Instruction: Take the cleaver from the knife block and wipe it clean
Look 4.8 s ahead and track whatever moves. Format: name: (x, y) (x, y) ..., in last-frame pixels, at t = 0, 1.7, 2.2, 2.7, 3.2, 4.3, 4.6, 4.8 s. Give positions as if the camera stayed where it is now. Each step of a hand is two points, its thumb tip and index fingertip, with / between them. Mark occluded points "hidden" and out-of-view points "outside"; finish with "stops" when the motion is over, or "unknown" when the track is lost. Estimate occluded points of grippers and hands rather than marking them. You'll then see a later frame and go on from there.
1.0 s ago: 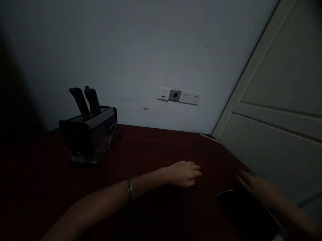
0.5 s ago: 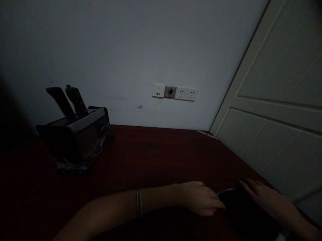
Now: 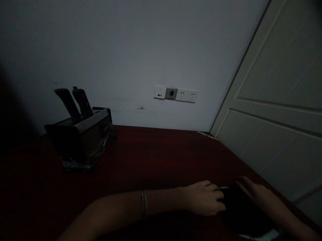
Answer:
black and white cloth: (246, 214) (13, 229) (20, 234) outside stops
left hand: (219, 215)/(220, 209) (32, 204)/(48, 199) (30, 235)/(67, 189) (100, 197)/(101, 198) (140, 148)/(138, 143) stops
right hand: (239, 187)/(237, 182) (59, 228)/(59, 213) (68, 236)/(61, 217) (133, 173)/(130, 164) (171, 153)/(173, 148) unknown

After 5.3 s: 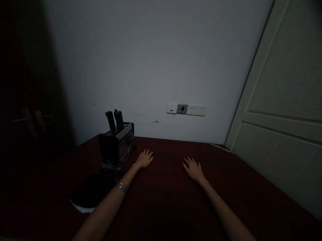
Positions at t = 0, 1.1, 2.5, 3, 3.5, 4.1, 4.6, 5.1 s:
black-handled steel cleaver: (111, 122) (111, 122) (111, 123) (111, 123) (111, 121) (108, 116) (106, 110) (102, 102)
left hand: (153, 157)/(152, 152) (139, 127)/(148, 124) (113, 126)/(114, 124) (113, 126)/(114, 125) (113, 122)/(113, 121) (110, 108)/(111, 108) (108, 97)/(109, 96) (103, 83)/(104, 83)

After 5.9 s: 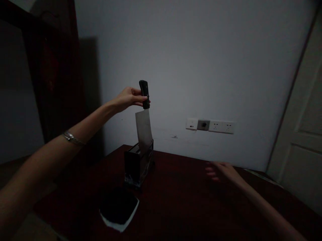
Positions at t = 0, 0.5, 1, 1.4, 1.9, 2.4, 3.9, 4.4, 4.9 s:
black and white cloth: (119, 208) (119, 208) (119, 208) (119, 208) (119, 208) (119, 208) (125, 207) (130, 207) (171, 169)
black-handled steel cleaver: (144, 120) (183, 152) (197, 162) (201, 163) (202, 172) (201, 173) (200, 180) (200, 183) (198, 184)
left hand: (148, 99)/(149, 99) (186, 139)/(186, 135) (202, 161)/(203, 158) (202, 167)/(204, 162) (200, 180)/(210, 177) (205, 198)/(215, 196) (125, 208)/(129, 198) (130, 209)/(134, 204) (165, 160)/(165, 160)
right hand: (210, 162)/(207, 166) (202, 154)/(193, 159) (203, 163)/(194, 169) (206, 164)/(197, 169) (204, 164)/(203, 174) (204, 169)/(200, 180) (204, 179)/(202, 193) (204, 183)/(202, 198) (204, 184)/(201, 197)

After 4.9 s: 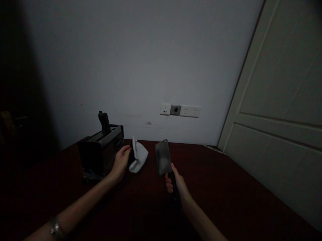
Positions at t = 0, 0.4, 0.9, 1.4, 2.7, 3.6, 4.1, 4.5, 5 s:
black and white cloth: (137, 155) (163, 149) (160, 143) (161, 145) (163, 140) (163, 146) (162, 148) (162, 150) (160, 147)
black-handled steel cleaver: (165, 165) (166, 167) (166, 165) (165, 167) (166, 162) (170, 166) (168, 167) (170, 160) (169, 169)
left hand: (131, 147)/(132, 147) (164, 151)/(167, 146) (169, 149)/(168, 136) (171, 152)/(170, 139) (166, 144)/(169, 141) (171, 155)/(174, 141) (170, 155)/(173, 141) (172, 165)/(177, 148) (168, 158)/(172, 142)
right hand: (171, 163)/(167, 176) (173, 162)/(168, 175) (176, 160)/(168, 175) (174, 161)/(168, 175) (175, 159)/(168, 174) (176, 160)/(171, 177) (176, 161)/(170, 179) (179, 160)/(177, 183) (174, 162)/(173, 185)

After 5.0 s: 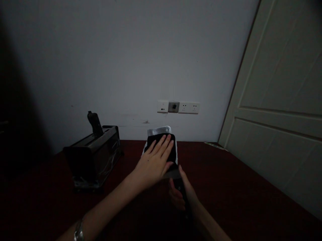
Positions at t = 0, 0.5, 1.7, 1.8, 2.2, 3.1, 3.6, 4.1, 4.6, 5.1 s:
black and white cloth: (161, 152) (163, 158) (164, 160) (163, 160) (155, 153) (159, 158) (162, 158) (165, 162) (149, 148) (148, 149)
black-handled steel cleaver: (172, 173) (176, 165) (168, 168) (167, 171) (162, 176) (165, 179) (168, 179) (170, 170) (163, 173) (163, 173)
left hand: (170, 162)/(173, 143) (170, 168)/(176, 150) (172, 173)/(180, 155) (169, 170)/(177, 153) (163, 163)/(167, 146) (168, 167)/(169, 143) (171, 167)/(172, 146) (173, 173)/(176, 152) (157, 153)/(158, 136) (157, 155)/(159, 137)
right hand: (177, 164)/(177, 192) (181, 161)/(180, 186) (175, 167)/(175, 190) (173, 167)/(173, 192) (170, 170)/(167, 192) (172, 169)/(167, 192) (173, 168)/(172, 194) (177, 167)/(180, 194) (171, 170)/(170, 197) (173, 168)/(169, 193)

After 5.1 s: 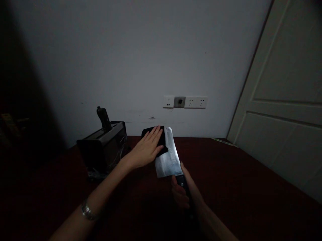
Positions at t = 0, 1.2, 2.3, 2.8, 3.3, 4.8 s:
black and white cloth: (155, 141) (169, 153) (158, 145) (168, 156) (164, 148) (160, 144)
black-handled steel cleaver: (170, 165) (173, 162) (170, 167) (170, 166) (170, 171) (167, 172)
left hand: (164, 148)/(165, 130) (176, 164)/(181, 145) (166, 152)/(167, 135) (178, 170)/(181, 147) (174, 157)/(173, 135) (169, 151)/(168, 131)
right hand: (179, 161)/(176, 183) (182, 163)/(185, 186) (177, 163)/(176, 186) (177, 162)/(180, 188) (178, 162)/(175, 186) (172, 167)/(177, 194)

